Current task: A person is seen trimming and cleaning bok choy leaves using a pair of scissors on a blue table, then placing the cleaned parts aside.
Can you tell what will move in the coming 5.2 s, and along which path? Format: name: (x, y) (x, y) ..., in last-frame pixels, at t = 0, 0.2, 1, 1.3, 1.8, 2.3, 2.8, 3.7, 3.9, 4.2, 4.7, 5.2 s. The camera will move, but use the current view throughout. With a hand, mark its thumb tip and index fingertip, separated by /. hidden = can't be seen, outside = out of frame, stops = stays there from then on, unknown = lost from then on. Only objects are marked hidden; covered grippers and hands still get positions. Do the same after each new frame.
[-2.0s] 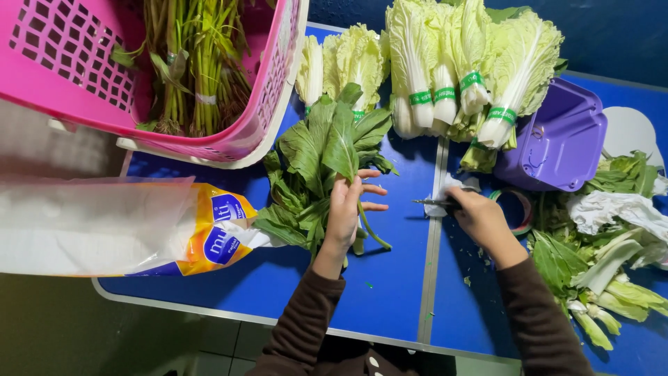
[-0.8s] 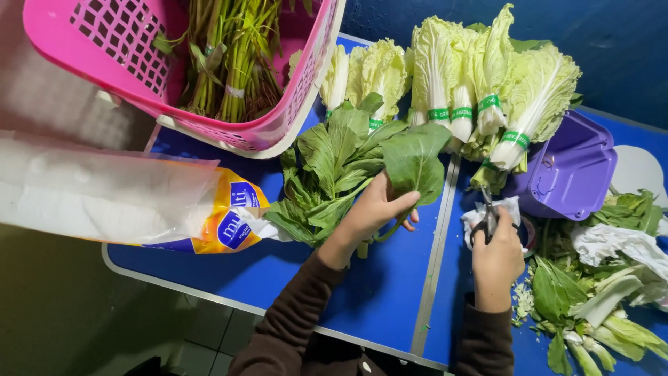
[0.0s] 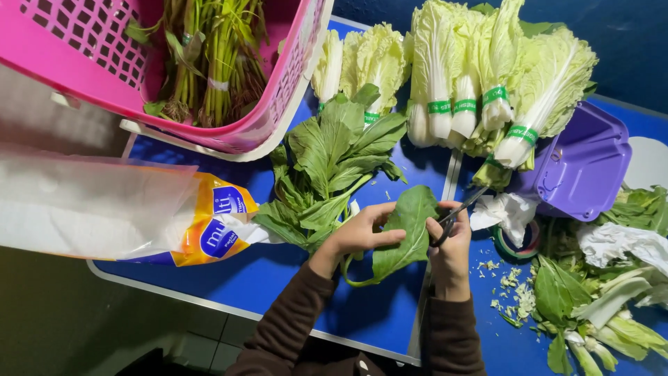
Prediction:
black-handled scissors: (453, 214) (467, 216) (469, 222) (428, 225) (435, 243) (430, 227) (424, 228) (423, 228) (431, 226) (421, 230) (433, 237) (434, 224)
large long-stemmed bok choy leaf: (407, 230) (408, 226) (402, 203) (386, 191) (402, 200) (396, 195) (394, 194) (394, 191) (393, 191) (389, 188) (405, 200) (403, 199)
left hand: (408, 235)/(418, 211) (402, 228)/(418, 197) (388, 208)/(390, 164) (373, 196)/(371, 152) (399, 228)/(385, 164) (386, 214)/(378, 158) (386, 214)/(374, 159) (384, 211)/(367, 151) (384, 210)/(366, 150) (384, 208)/(364, 148) (396, 221)/(385, 157) (392, 218)/(379, 155)
right hand: (426, 218)/(441, 204) (433, 213)/(454, 200) (479, 234)/(468, 192) (427, 245)/(414, 202) (434, 240)/(415, 205) (432, 244)/(412, 225) (421, 247)/(408, 229) (408, 237)/(409, 222) (420, 239)/(414, 221) (418, 250)/(405, 229) (422, 242)/(416, 220) (425, 238)/(422, 219)

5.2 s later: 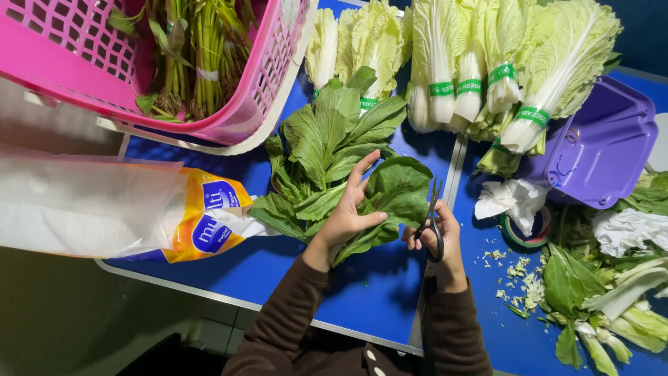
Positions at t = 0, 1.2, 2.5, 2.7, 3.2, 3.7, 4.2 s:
black-handled scissors: (432, 217) (433, 215) (439, 218) (434, 221) (467, 198) (446, 202) (457, 199)
large long-stemmed bok choy leaf: (397, 192) (396, 197) (390, 199) (391, 201) (400, 214) (402, 230) (401, 223)
left hand: (385, 212)/(371, 146) (389, 220)/(383, 158) (378, 209)/(383, 158) (380, 211)/(385, 160) (389, 212)/(399, 175) (394, 224)/(400, 173) (387, 218)/(390, 166)
right hand: (421, 233)/(420, 212) (421, 228)/(423, 208) (432, 233)/(421, 212) (424, 232)/(419, 213) (450, 211)/(471, 186) (430, 210)/(445, 195) (438, 211)/(452, 195)

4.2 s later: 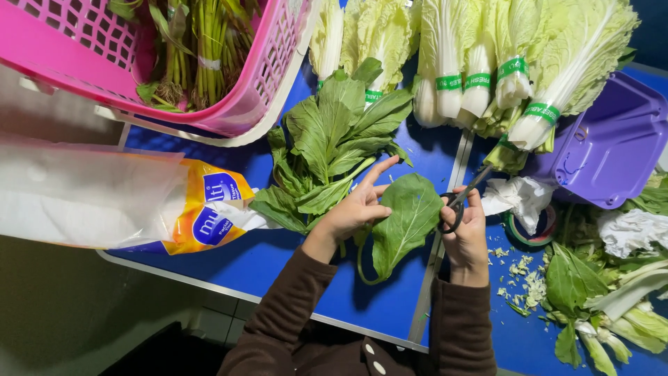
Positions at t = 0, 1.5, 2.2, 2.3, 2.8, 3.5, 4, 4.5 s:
black-handled scissors: (462, 196) (440, 212) (380, 217) (381, 217) (377, 207) (496, 241) (477, 234) (468, 232)
large long-stemmed bok choy leaf: (405, 219) (406, 151) (399, 150) (397, 151) (392, 155) (407, 153) stops
small pale cabbage leaf: hidden hidden (354, 234) (354, 234) (357, 229) (473, 265) (435, 238) (425, 227)
left hand: (391, 214)/(395, 161) (391, 206)/(369, 145) (351, 182)/(358, 144) (346, 181)/(354, 143) (343, 181)/(351, 142) (355, 184)/(362, 143) (398, 205)/(408, 191) (411, 230)/(408, 228)
right hand: (443, 207)/(458, 192) (412, 221)/(435, 191) (364, 223)/(377, 210) (359, 224)/(376, 208) (363, 212)/(373, 197) (492, 261)/(491, 224) (448, 238)/(468, 217) (431, 231)/(457, 217)

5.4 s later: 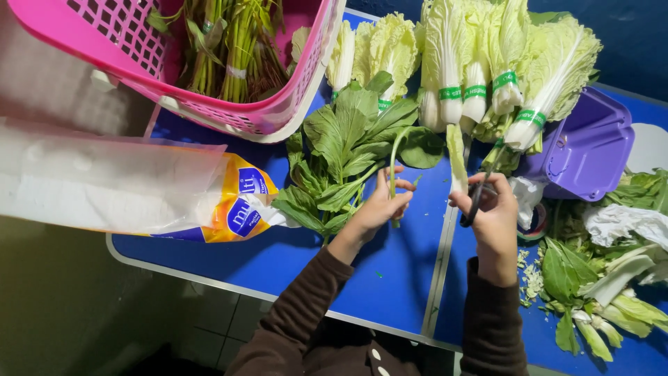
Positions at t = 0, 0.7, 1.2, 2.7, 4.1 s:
black-handled scissors: (480, 189) (465, 152) (448, 209) (419, 216) (422, 215)
left hand: (409, 192)/(401, 169) (409, 209)/(407, 173) (418, 198)/(413, 181) (413, 183)/(393, 182) (408, 180)/(385, 174)
right hand: (448, 192)/(471, 180) (447, 145)/(469, 137) (430, 226)/(440, 199) (406, 227)/(412, 215) (409, 222)/(418, 208)

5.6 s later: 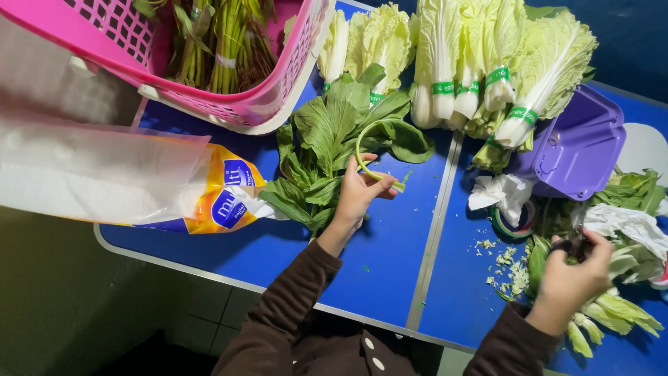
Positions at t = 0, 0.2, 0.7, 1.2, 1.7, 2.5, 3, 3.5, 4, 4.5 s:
black-handled scissors: (576, 240) (607, 263) (446, 169) (510, 0) (481, 33) (332, 181) (422, 190) (440, 212) (415, 203) (439, 198)
large long-stemmed bok choy leaf: (404, 140) (404, 141) (421, 163) outside (489, 3) (491, 10) stops
small bok choy leaf: (325, 191) (325, 191) (325, 191) (325, 191) (325, 191) (325, 192) (430, 155) (449, 174) (403, 173) (402, 179)
left hand: (393, 179)/(377, 160) (400, 189)/(388, 165) (404, 276)/(420, 252) (409, 221)/(414, 204) (408, 237)/(399, 236) (405, 269)/(395, 266) (400, 242)/(397, 246) (403, 203)/(410, 195) (398, 185)/(398, 182) (409, 190)/(404, 172)
right hand: (563, 242)/(589, 235) (581, 251)/(613, 255) (424, 177)/(441, 166) (476, 11)/outside (461, 53)/(481, 32) (356, 188)/(339, 169) (398, 188)/(414, 167) (418, 204)/(428, 190) (408, 211)/(416, 186) (435, 218)/(436, 181)

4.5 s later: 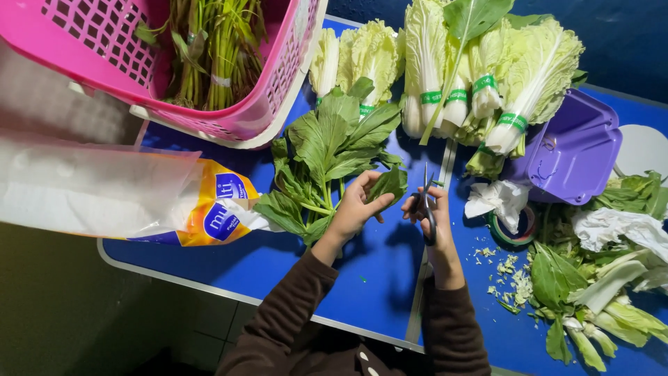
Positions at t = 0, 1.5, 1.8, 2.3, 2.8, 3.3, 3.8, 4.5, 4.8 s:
black-handled scissors: (426, 204) (427, 219) (416, 225) (419, 226) (416, 219) (430, 203) (408, 212) (394, 219) (444, 181)
small bok choy leaf: (387, 186) (381, 203) (379, 202) (381, 205) (380, 204) (377, 190) (374, 177) (361, 174) (424, 128)
left hand: (394, 197)/(389, 179) (388, 207)/(371, 195) (384, 202)/(368, 191) (386, 207)/(371, 192) (385, 206)/(370, 192) (370, 186)/(365, 182) (382, 192)/(361, 165) (369, 183)/(342, 161) (351, 174)/(336, 153)
right hand: (422, 224)/(424, 187) (412, 246)/(417, 204) (417, 242)/(419, 209) (416, 239)/(422, 203) (412, 230)/(426, 197) (427, 227)/(433, 182) (388, 220)/(401, 202) (371, 233)/(382, 215) (414, 187)/(435, 172)

